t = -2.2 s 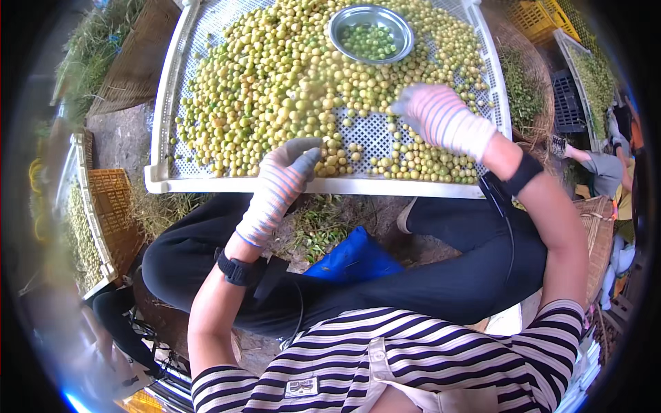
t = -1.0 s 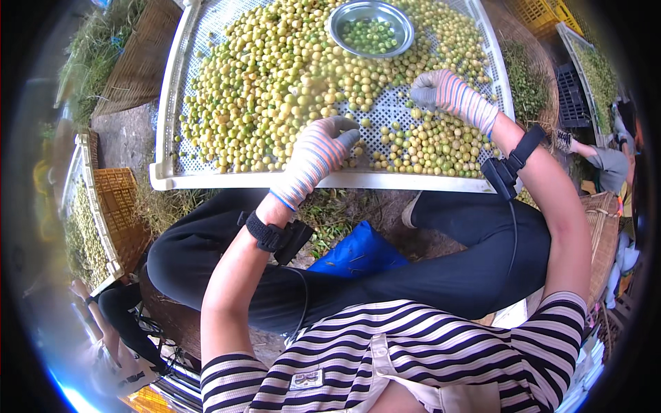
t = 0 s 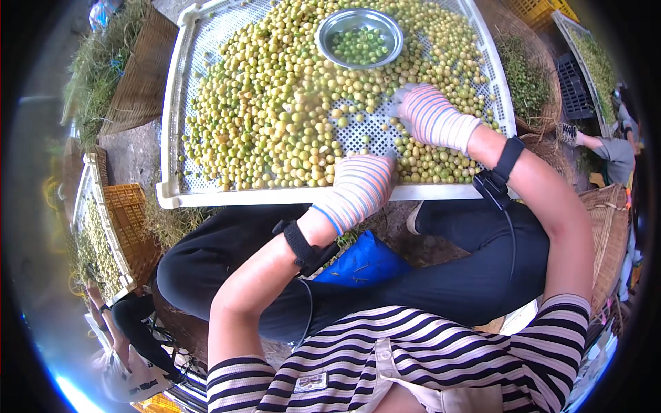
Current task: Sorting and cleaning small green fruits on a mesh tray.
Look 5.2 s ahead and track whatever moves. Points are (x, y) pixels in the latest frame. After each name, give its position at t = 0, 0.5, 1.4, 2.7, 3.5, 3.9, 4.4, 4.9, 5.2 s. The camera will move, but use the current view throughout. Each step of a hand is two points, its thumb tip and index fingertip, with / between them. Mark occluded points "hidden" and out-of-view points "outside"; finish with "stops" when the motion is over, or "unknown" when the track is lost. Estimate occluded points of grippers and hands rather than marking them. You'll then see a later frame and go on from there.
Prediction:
left hand: (389, 178)/(386, 162) (347, 106)/(341, 104) (349, 80)/(362, 84) (381, 119)/(386, 115) (386, 92)/(382, 92) (376, 42)/(369, 47) (380, 41)/(373, 49) (363, 43)/(366, 37) (398, 90)/(397, 76)
right hand: (410, 120)/(399, 114) (392, 106)/(389, 104) (396, 134)/(398, 129) (411, 100)/(409, 95) (399, 66)/(395, 62) (386, 61)/(384, 54) (408, 222)/(423, 215) (428, 128)/(416, 117) (443, 106)/(421, 91)

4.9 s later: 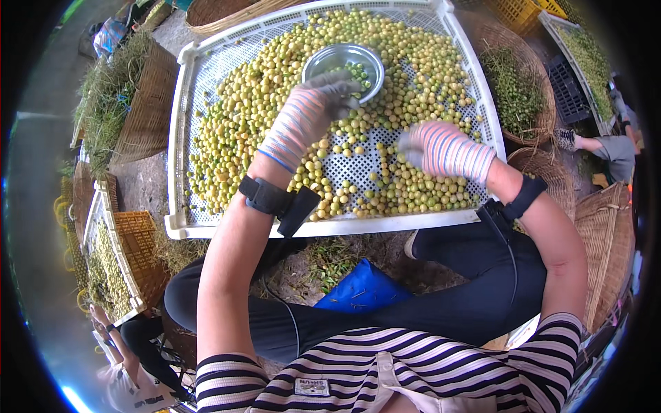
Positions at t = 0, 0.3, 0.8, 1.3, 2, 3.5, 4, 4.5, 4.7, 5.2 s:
left hand: (344, 83)/(350, 75) (383, 125)/(382, 110) (399, 152)/(396, 120) (385, 162)/(394, 151) (388, 145)/(385, 140) (388, 148)/(400, 127) (442, 221)/(450, 186) (410, 220)/(420, 200) (406, 222)/(414, 202) (375, 149)/(374, 148)
right hand: (415, 159)/(404, 149) (432, 133)/(410, 121) (436, 136)/(430, 134) (444, 138)/(443, 130) (376, 85)/(377, 87) (399, 89)/(390, 75) (458, 117)/(448, 109) (454, 119)/(452, 115) (457, 118)/(457, 117) (432, 95)/(435, 94)

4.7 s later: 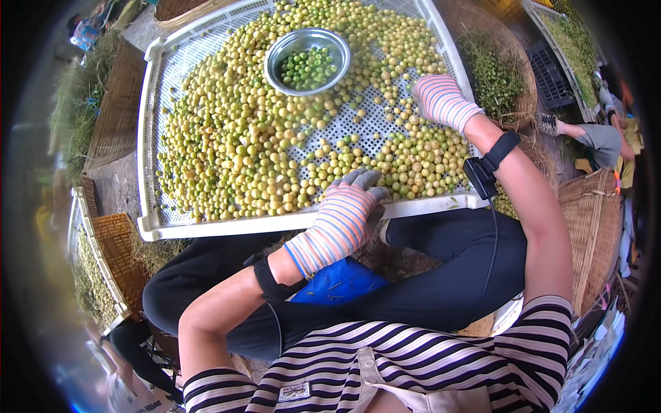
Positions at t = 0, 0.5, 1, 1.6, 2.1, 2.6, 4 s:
small steel bowl of green fruits: (307, 62) (307, 62) (285, 56) stops
left hand: (375, 212)/(383, 192) (337, 138)/(337, 137) (271, 68)/(289, 81) (341, 126)/(341, 130) (354, 144)/(355, 134) (415, 88)/(416, 58) (386, 137)/(395, 123)
right hand: (427, 101)/(428, 100) (401, 79)/(403, 77) (387, 72)/(389, 74) (363, 158)/(371, 154) (441, 87)/(437, 82) (449, 104)/(448, 100) (456, 107)/(450, 112)

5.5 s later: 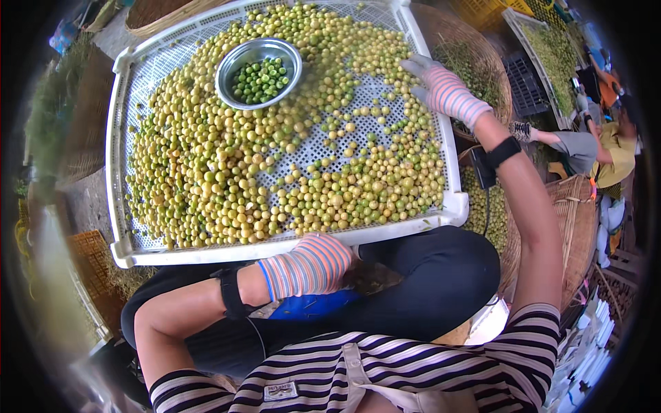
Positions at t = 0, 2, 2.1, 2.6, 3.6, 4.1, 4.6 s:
left hand: (340, 279)/(338, 270) (395, 160)/(402, 166) (393, 163)/(401, 166) (358, 132)/(385, 152) (345, 143)/(363, 106) (359, 189)/(387, 151) (347, 127)/(358, 136)
right hand: (414, 87)/(404, 62) (410, 138)/(412, 134) (407, 127)/(407, 122) (409, 130)/(403, 122) (395, 124)/(372, 102) (394, 68)/(383, 66) (374, 119)/(372, 112)

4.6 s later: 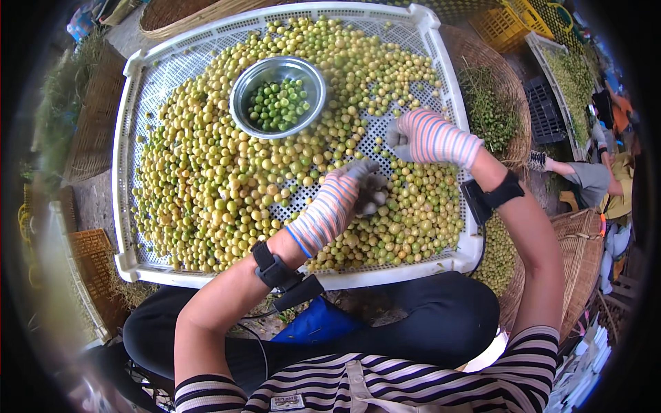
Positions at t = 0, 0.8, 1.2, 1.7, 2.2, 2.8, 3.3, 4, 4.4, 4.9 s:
left hand: (370, 162)/(381, 171) (368, 153)/(381, 159) (366, 127)/(385, 138) (374, 139)/(381, 144) (378, 137)/(383, 146) (384, 145)/(388, 137) (372, 160)/(369, 136) (402, 143)/(402, 126) (405, 156)/(411, 144) (405, 129)/(415, 136)
right hand: (398, 152)/(396, 145) (397, 88)/(397, 90) (381, 122)/(384, 126) (383, 143)/(382, 137) (385, 111)/(381, 101) (397, 137)/(401, 137) (409, 221)/(396, 213) (440, 80)/(435, 75) (443, 73)/(438, 68) (405, 88)/(400, 60)

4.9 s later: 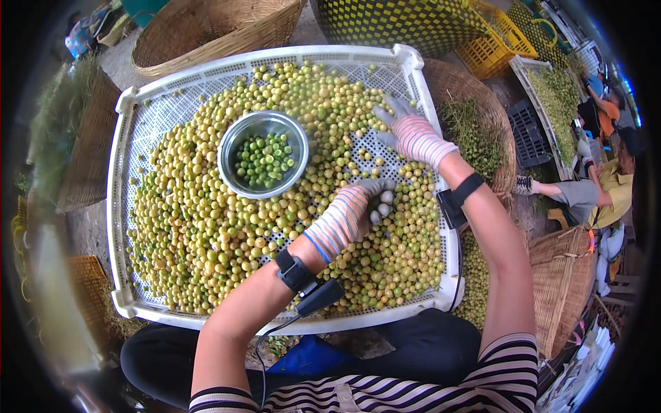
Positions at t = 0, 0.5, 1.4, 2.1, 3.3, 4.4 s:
left hand: (382, 180)/(392, 186) (378, 209)/(389, 215) (370, 244)/(381, 235) (336, 250)/(329, 218) (237, 305)/(234, 282) (267, 308)/(270, 288)
right hand: (383, 135)/(378, 106) (401, 96)/(401, 92) (367, 218)/(363, 210) (344, 351)/(337, 343) (277, 285)/(260, 270) (367, 222)/(353, 205)

